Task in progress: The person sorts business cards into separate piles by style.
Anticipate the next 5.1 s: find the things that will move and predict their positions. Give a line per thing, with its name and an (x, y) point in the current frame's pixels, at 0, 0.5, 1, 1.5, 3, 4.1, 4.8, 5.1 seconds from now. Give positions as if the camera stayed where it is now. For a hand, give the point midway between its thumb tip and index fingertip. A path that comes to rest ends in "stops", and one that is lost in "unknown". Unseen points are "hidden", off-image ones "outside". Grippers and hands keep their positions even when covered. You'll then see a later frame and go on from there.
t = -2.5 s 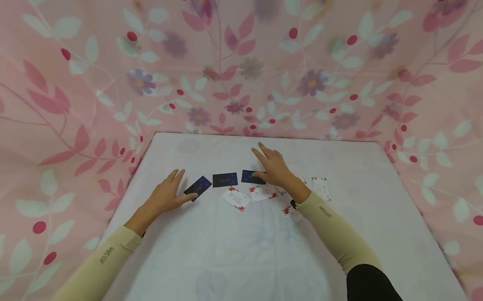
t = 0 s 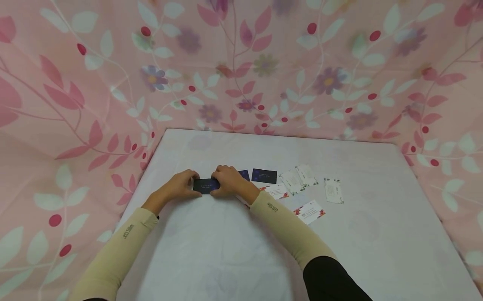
dark blue business card: (206, 186) (205, 186) (205, 186) (204, 182) (205, 165) stops
left hand: (198, 188) (198, 186) (198, 187) (197, 183) (198, 166) stops
right hand: (209, 187) (209, 187) (209, 188) (208, 184) (210, 167) stops

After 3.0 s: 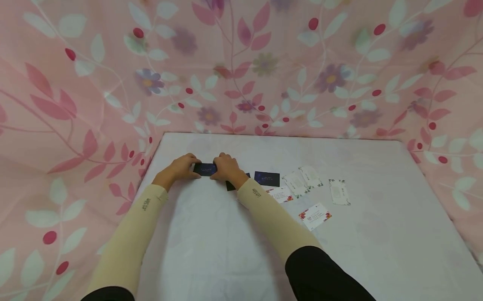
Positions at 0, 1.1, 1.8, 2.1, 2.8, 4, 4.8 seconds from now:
right hand: (210, 171) (211, 171) (211, 170) (211, 170) (214, 165) (339, 185) (332, 187)

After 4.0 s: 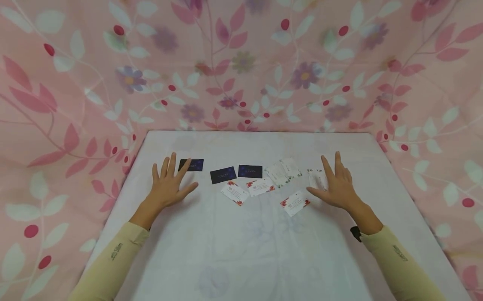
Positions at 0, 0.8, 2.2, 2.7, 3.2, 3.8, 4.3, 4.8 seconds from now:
right hand: (315, 174) (309, 176) (238, 170) (227, 173) stops

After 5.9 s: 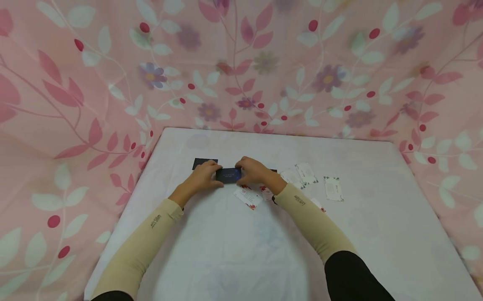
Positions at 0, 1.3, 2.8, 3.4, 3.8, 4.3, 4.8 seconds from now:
dark blue business card: (228, 176) (207, 165) stops
left hand: (220, 177) (196, 165) stops
right hand: (233, 176) (211, 166) stops

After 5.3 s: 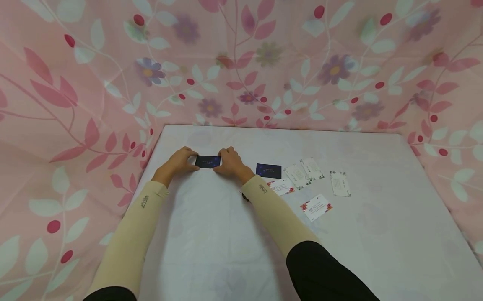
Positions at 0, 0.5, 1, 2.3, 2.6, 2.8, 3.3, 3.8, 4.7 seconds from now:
left hand: (195, 161) (195, 162) (197, 161) (217, 164) (227, 165) (232, 166) unknown
right hand: (214, 162) (215, 163) (215, 161) (260, 161) unknown

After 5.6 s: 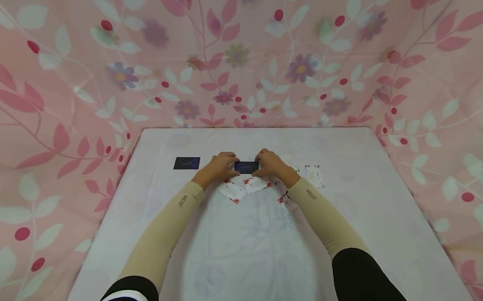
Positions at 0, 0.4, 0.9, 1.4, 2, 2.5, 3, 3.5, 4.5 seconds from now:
dark blue business card: (246, 167) (246, 168) (245, 167) (244, 165) (244, 166) (244, 166) (244, 165) (237, 162) (189, 161)
left hand: (238, 168) (238, 168) (237, 167) (238, 166) (236, 166) (236, 166) (236, 166) (229, 163) (181, 161)
right hand: (252, 169) (253, 170) (251, 168) (248, 168) (248, 168) (248, 168) (248, 168) (241, 165) (195, 163)

